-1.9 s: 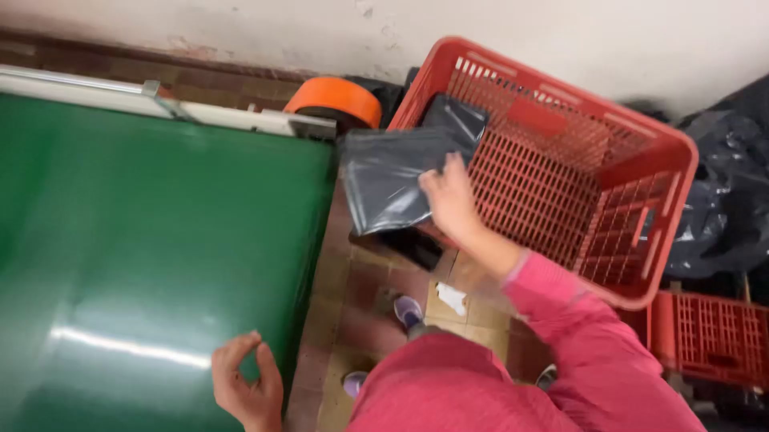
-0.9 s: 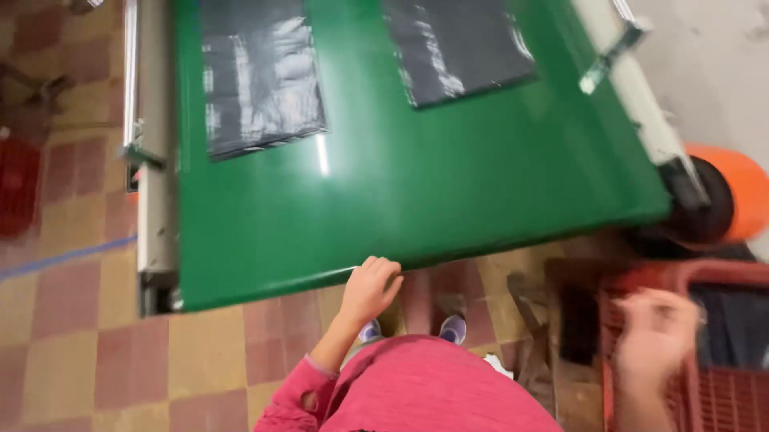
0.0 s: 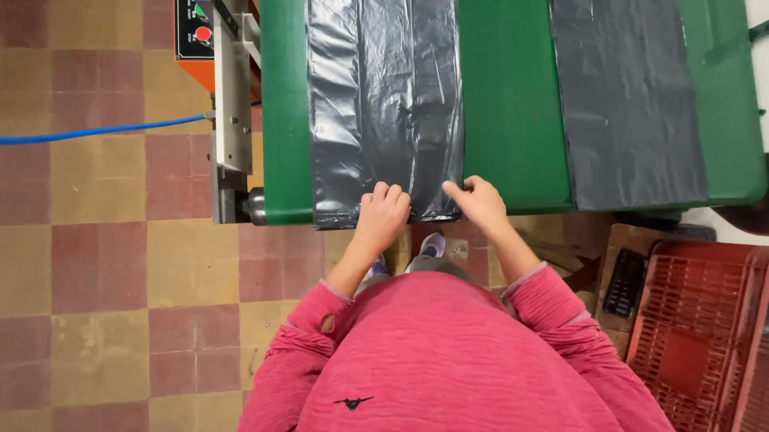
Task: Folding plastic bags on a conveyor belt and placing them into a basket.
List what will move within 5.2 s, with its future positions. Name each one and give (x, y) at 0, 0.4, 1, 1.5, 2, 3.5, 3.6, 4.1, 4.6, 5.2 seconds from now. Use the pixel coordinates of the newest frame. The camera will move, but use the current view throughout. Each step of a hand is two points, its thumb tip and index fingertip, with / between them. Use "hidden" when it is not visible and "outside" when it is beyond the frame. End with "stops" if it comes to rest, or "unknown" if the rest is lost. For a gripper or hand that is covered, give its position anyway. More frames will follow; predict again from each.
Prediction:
glossy black plastic bag: (386, 106) (389, 100) (399, 87) (389, 86) (393, 85) (382, 143) stops
matte black plastic bag: (627, 102) (627, 102) (627, 102) (627, 102) (627, 102) (594, 78) (593, 80) (604, 84) (569, 80) (598, 103)
left hand: (408, 210)/(403, 204) (381, 240)/(387, 201) (329, 61)/(324, 51) (323, 17)/outside (284, 56)/(323, 58) (525, 222)/(561, 180) (555, 225)/(589, 189) (573, 79)/(558, 87) outside (526, 76)/(511, 73)
right hand: (449, 187)/(465, 185) (446, 233)/(437, 199) (479, 80)/(483, 72) (417, 30)/(424, 10) (444, 111)/(441, 99) (574, 223)/(600, 170) (613, 219)/(638, 158) (735, 90)/(740, 78) outside (684, 119)/(687, 107)

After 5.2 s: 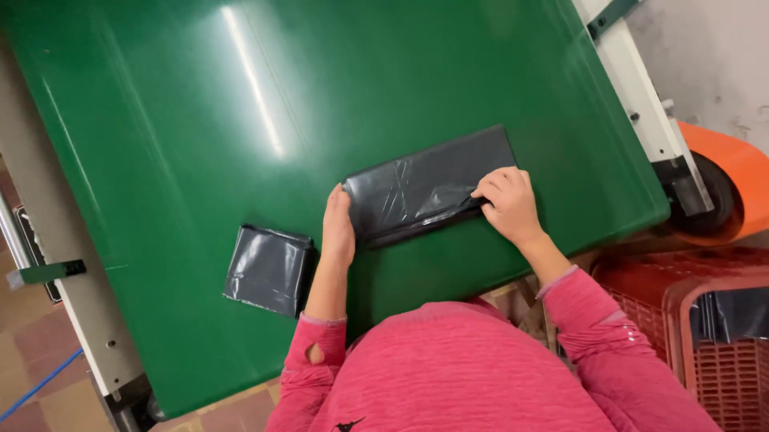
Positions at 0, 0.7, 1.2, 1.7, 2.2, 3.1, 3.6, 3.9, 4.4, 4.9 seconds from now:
glossy black plastic bag: (268, 270) (268, 270) (268, 270) (328, 246) (332, 244) hidden hidden hidden hidden hidden
matte black plastic bag: (429, 187) (468, 199) (478, 198) (287, 255) (297, 260) (568, 306) (616, 298) (629, 295) hidden hidden
glossy black plastic bag: hidden hidden hidden hidden hidden hidden hidden hidden (85, 178) (159, 297)
left hand: (341, 194)/(342, 182) (444, 194)/(442, 210) (451, 185)/(439, 182) (256, 251)/(243, 247) (283, 250)/(259, 236) (438, 318)/(443, 301) (432, 329)/(436, 325) (415, 344)/(416, 339) (301, 386)/(294, 382) (214, 330)/(210, 317)
right hand: (486, 202)/(478, 196) (464, 256)/(448, 242) (496, 215)/(491, 208) (324, 250)/(326, 227) (320, 250)/(323, 233) (600, 325)/(636, 319) (617, 318)/(621, 311) (629, 335)/(618, 327) (413, 334)/(416, 323) (334, 353)/(339, 331)

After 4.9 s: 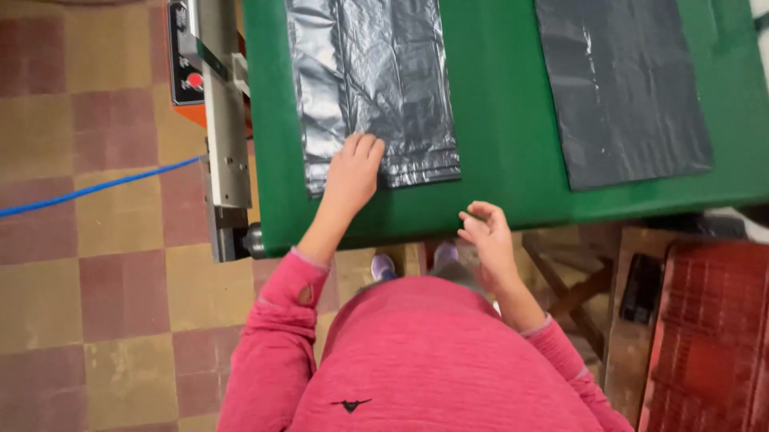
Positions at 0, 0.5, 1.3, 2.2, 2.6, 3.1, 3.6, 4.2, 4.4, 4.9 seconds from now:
glossy black plastic bag: (373, 90) (368, 129) (366, 131) (370, 84) (395, 97) (424, 93) (422, 88) (446, 120) (451, 120) (445, 125)
left hand: (373, 163)/(380, 146) (371, 204)/(372, 201) (390, 210)/(394, 200) (404, 218)/(405, 200) (346, 229)/(348, 212) (361, 38)/(353, 29) (385, 70)/(387, 71) (394, 166)/(373, 124) (378, 169)/(378, 160) (411, 97)/(400, 117)
right hand: (469, 223)/(474, 206) (470, 201)/(470, 197) (457, 195)/(466, 190) (435, 183)/(456, 161) (509, 202)/(503, 178) (486, 21)/(481, 58) (456, 51)/(458, 33) (491, 158)/(489, 149) (445, 182)/(433, 151) (463, 146)/(458, 148)

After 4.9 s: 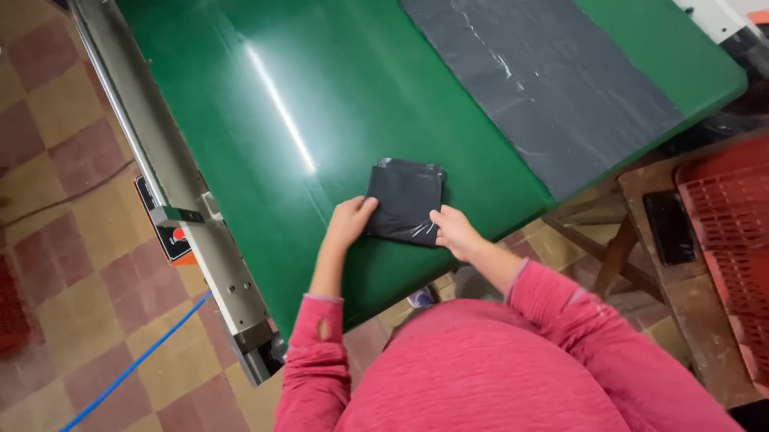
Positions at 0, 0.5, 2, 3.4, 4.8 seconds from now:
glossy black plastic bag: (405, 203) (368, 232) (368, 232) (368, 232) hidden
matte black plastic bag: (547, 82) (547, 82) (480, 71) (554, 119) (589, 153)
left hand: (366, 196)/(367, 213) (455, 217)/(425, 182) (423, 73)/(440, 77) (527, 111)/(507, 105) (532, 177)/(527, 157)
right hand: (430, 209)/(427, 212) (523, 235)/(516, 193) (487, 11)/outside (569, 139)/(561, 133) (613, 165)/(646, 138)

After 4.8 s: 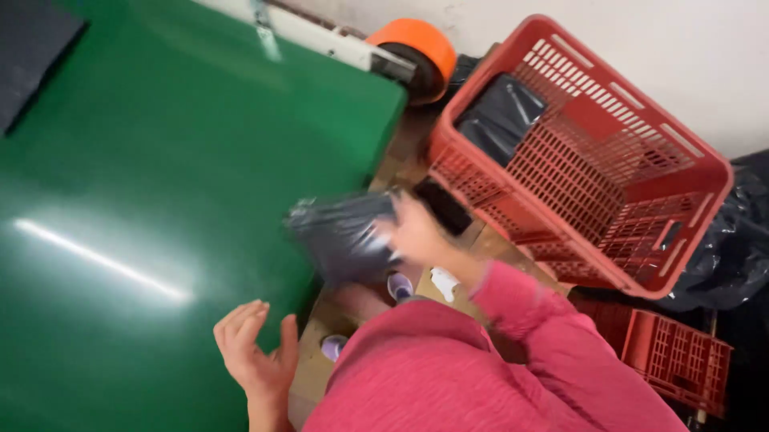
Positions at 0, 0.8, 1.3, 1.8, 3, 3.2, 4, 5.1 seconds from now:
matte black plastic bag: (346, 236) (489, 147) hidden hidden hidden hidden hidden hidden
glossy black plastic bag: hidden (85, 380) (126, 422) (136, 421) (132, 376) (163, 338) (166, 367) (234, 307)
left hand: (288, 311)/(263, 311) (338, 330)/(324, 323) (252, 410)/(222, 411) outside outside (59, 363)/(49, 363) outside/(117, 385) (195, 326)/(203, 329)
right hand: (378, 224)/(387, 193) (531, 150)/(546, 146) (303, 349)/(293, 333) (278, 342)/(274, 315) (206, 233)/(213, 275) (147, 212)/(170, 245) (210, 324)/(194, 329) (267, 292)/(268, 296)

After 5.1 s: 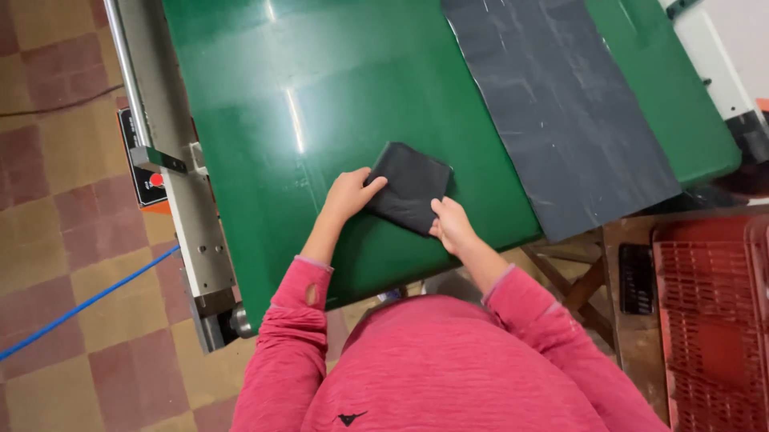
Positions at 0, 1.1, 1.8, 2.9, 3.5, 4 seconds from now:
glossy black plastic bag: (408, 187) (369, 199) stops
matte black plastic bag: (559, 110) (519, 97) (499, 92) (518, 127) (517, 122) (539, 132)
left hand: (384, 175)/(377, 182) (508, 125)/(505, 124) (474, 35)/(451, 30) (517, 162)/(510, 161) (504, 175)/(495, 167) (540, 91)/(518, 92)
right hand: (433, 199)/(428, 202) (646, 76)/(646, 65) (515, 3)/outside (532, 164)/(528, 144) (532, 160)/(524, 126) (579, 125)/(565, 120)

